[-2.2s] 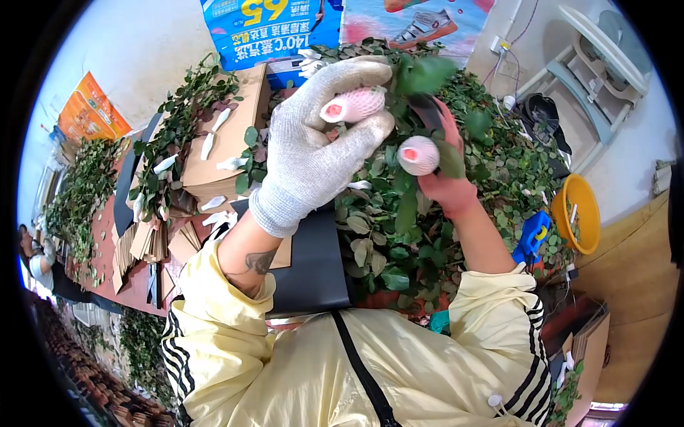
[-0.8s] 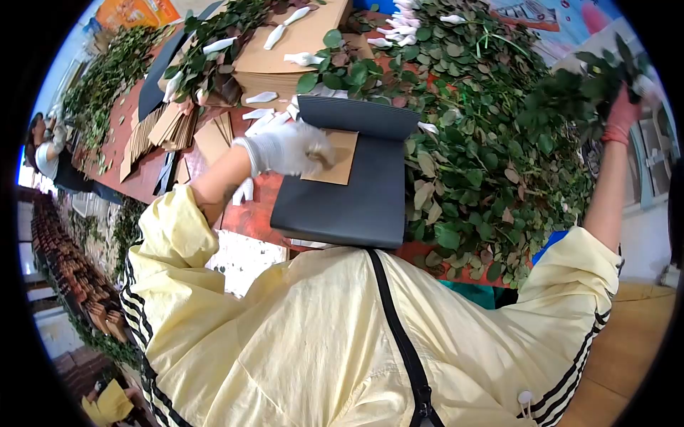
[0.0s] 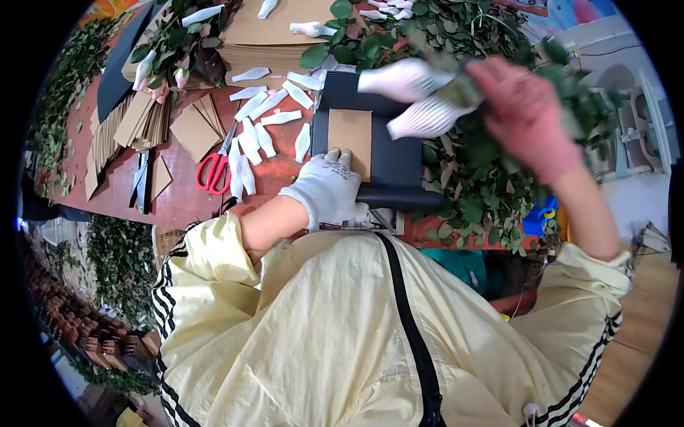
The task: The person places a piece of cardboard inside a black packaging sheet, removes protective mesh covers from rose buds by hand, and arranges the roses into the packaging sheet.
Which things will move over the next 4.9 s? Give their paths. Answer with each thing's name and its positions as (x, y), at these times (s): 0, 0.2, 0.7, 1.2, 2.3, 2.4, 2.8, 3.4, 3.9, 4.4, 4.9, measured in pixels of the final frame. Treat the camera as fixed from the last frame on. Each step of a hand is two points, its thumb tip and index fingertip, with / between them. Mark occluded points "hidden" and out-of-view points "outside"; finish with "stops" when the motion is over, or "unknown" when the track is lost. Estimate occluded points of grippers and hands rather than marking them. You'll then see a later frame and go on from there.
pink rose with leafy stem: (430, 117) (359, 140) (348, 160) (346, 164) hidden hidden (363, 173) hidden hidden hidden hidden
pink rose with leafy stem: (406, 80) (346, 118) (341, 139) (337, 142) hidden hidden (346, 157) hidden hidden hidden hidden
white mesh bud cover: (425, 118) (355, 140) (345, 160) (344, 164) hidden hidden (360, 172) hidden hidden hidden hidden
white mesh bud cover: (400, 80) (342, 118) (337, 139) (332, 141) hidden hidden (342, 156) hidden hidden hidden hidden
left hand: (360, 208)/(349, 179) (361, 211)/(346, 187) (354, 208)/(349, 185) (336, 123)/(323, 130) (355, 173)/(353, 165) (364, 179)/(361, 173) (365, 188)/(353, 184) (374, 181)/(365, 152) (379, 211)/(366, 160) (371, 198)/(367, 161) (379, 202)/(367, 161)
right hand: (496, 106)/(471, 63) (400, 142)/(393, 112) (385, 170)/(381, 135) (383, 174)/(376, 142) (392, 170)/(388, 143) (398, 170)/(394, 139) (383, 174)/(373, 151) (380, 174)/(371, 157) (435, 127)/(423, 101) (481, 11)/(491, 17) (521, 35)/(521, 36)

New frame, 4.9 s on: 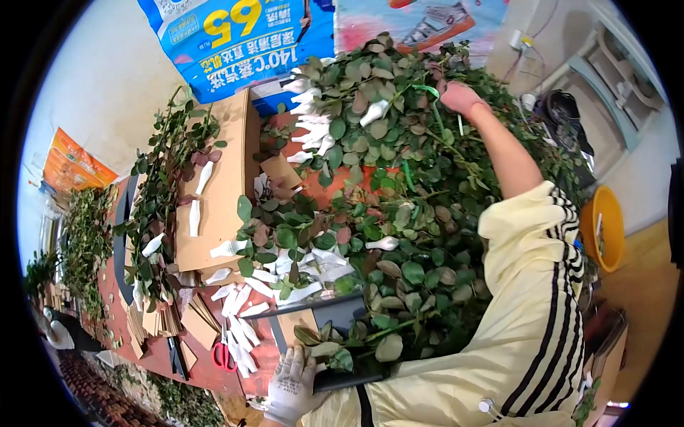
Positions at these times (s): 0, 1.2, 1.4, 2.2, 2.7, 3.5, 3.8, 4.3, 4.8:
pink rose with reddish leaves: (376, 111) hidden hidden (432, 133) (411, 112) (339, 341) (303, 340) (294, 342) (293, 341)
white mesh bud cover: (375, 112) hidden hidden (436, 133) (413, 110) (328, 347) (299, 341) (291, 343) (290, 341)
green tie strap: (430, 96) (646, 323) (566, 366) hidden hidden hidden hidden hidden hidden

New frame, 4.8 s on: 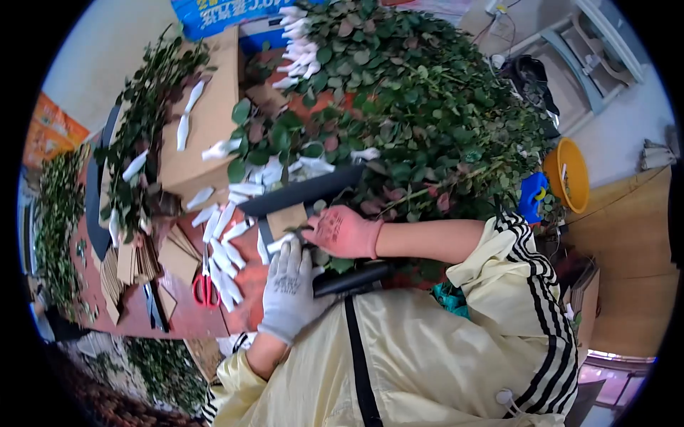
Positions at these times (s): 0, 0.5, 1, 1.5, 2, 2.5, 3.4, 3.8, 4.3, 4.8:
right hand: (320, 245)/(312, 234) (354, 38)/(358, 16) (347, 23)/(344, 11) (359, 98)/(360, 91) (349, 78)/(342, 76) (346, 76)/(340, 72) (558, 2)/(562, 0) unknown

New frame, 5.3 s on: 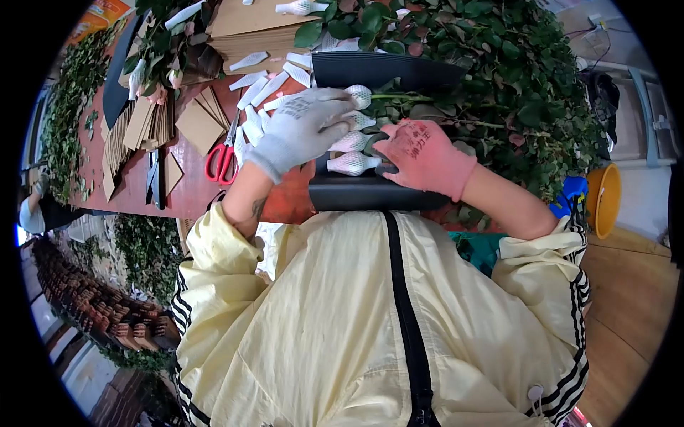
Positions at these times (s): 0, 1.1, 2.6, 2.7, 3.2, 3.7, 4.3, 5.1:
white mesh bud cover: (352, 163) (349, 162) (339, 160) (337, 162) (233, 127) stops
left hand: (347, 126)/(347, 107) (332, 165)/(322, 167) (328, 172)/(321, 164) (321, 171)/(313, 168) (303, 137)/(304, 142) (335, 137)/(322, 135) (325, 142)/(314, 136) (342, 164)/(351, 157)
right hand: (387, 166)/(383, 143) (384, 169)/(380, 150) (382, 164)/(380, 148) (382, 165)/(379, 148) (384, 164)/(373, 144) (385, 161)/(374, 142) (381, 162)/(383, 149) (381, 153)/(377, 124)

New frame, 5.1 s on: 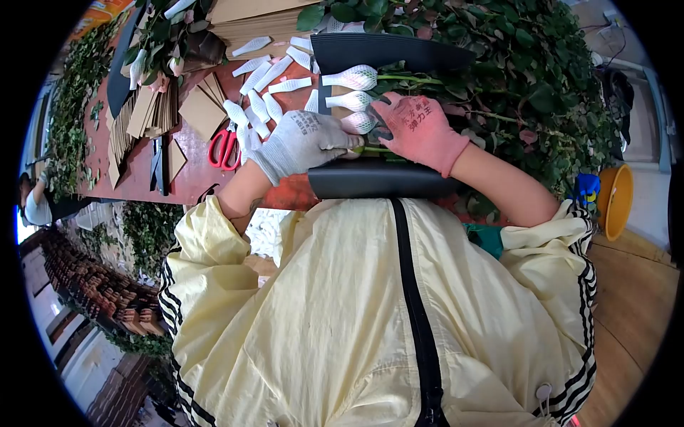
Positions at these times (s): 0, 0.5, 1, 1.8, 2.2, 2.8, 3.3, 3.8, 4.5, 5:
white mesh bud cover: (358, 123) (353, 125) (352, 127) (275, 107) stops
white mesh bud cover: (352, 100) (352, 100) (352, 100) (352, 100) (352, 100) (352, 104) (347, 107) (347, 108) (322, 122) (304, 132)
left hand: (344, 149)/(354, 143) (340, 149)/(358, 150) (337, 132)/(341, 108) (252, 122)/(253, 113) (343, 173)/(348, 151) (352, 162)/(351, 141) (349, 153)/(352, 134) (318, 111)/(313, 104) (341, 117)/(348, 99) (341, 118)/(345, 104)
right hand: (386, 139)/(382, 108) (380, 142)/(376, 116) (384, 135)/(379, 119) (385, 141)/(373, 111) (379, 138)/(375, 119) (384, 122)/(382, 101) (382, 116)/(377, 103) stops

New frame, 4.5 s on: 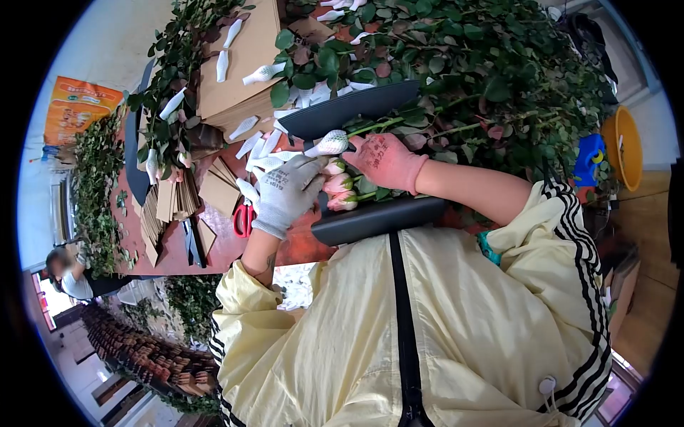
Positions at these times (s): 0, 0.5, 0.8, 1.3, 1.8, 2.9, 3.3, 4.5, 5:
large pink rose with leafy stem: (333, 143) (333, 143) (333, 143) (333, 143) (334, 148) (328, 149) (326, 146) (338, 142) (348, 141)
white mesh bud cover: (314, 184) (303, 195) (296, 201) stops
white mesh bud cover: (329, 144) (329, 144) (329, 144) (329, 144) (330, 149) (326, 149) (248, 179) stops
left hand: (323, 179)/(325, 161) (326, 178)/(325, 165) (287, 170)/(286, 163) (346, 204)/(346, 188) (345, 200)/(340, 177) (304, 151)/(304, 161) (236, 173)/(240, 174) (343, 194)/(340, 183) (308, 168)/(305, 162)
right hand: (363, 162)/(359, 158) (364, 164)/(359, 158) (364, 164)/(360, 158) (364, 162)/(356, 156) (358, 151)/(351, 130) (359, 146)/(350, 140) (360, 143)/(352, 136) (370, 147)/(354, 131) (379, 149)/(359, 130)

